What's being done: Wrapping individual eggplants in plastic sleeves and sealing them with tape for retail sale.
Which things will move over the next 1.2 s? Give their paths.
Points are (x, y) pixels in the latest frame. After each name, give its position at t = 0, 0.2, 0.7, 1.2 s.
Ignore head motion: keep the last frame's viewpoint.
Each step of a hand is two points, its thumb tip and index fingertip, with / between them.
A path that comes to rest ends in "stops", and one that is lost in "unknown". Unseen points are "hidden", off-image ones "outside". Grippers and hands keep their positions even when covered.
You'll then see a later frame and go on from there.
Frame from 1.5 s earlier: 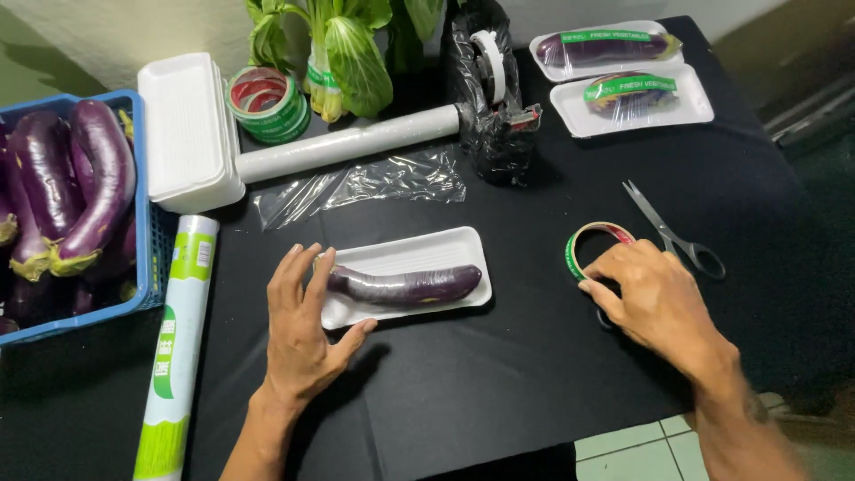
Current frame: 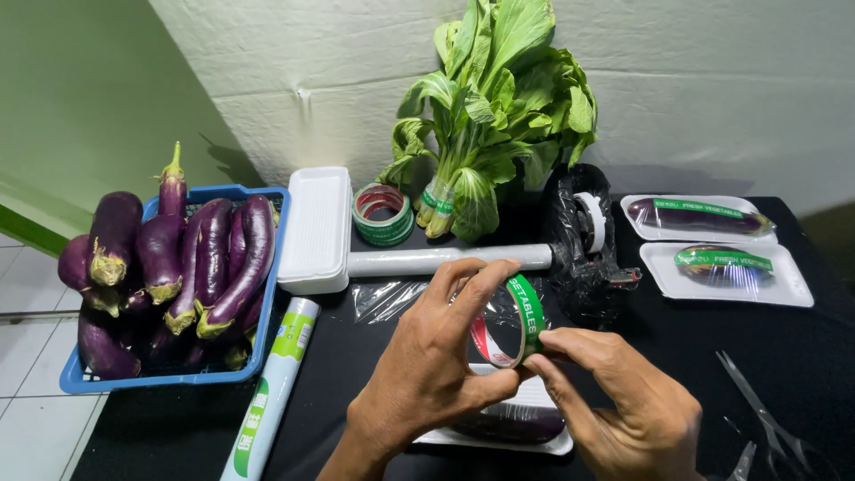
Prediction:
right hand: (534, 358)/(540, 342) (530, 362)/(543, 336) (526, 359)/(538, 324) (519, 356)/(532, 329)

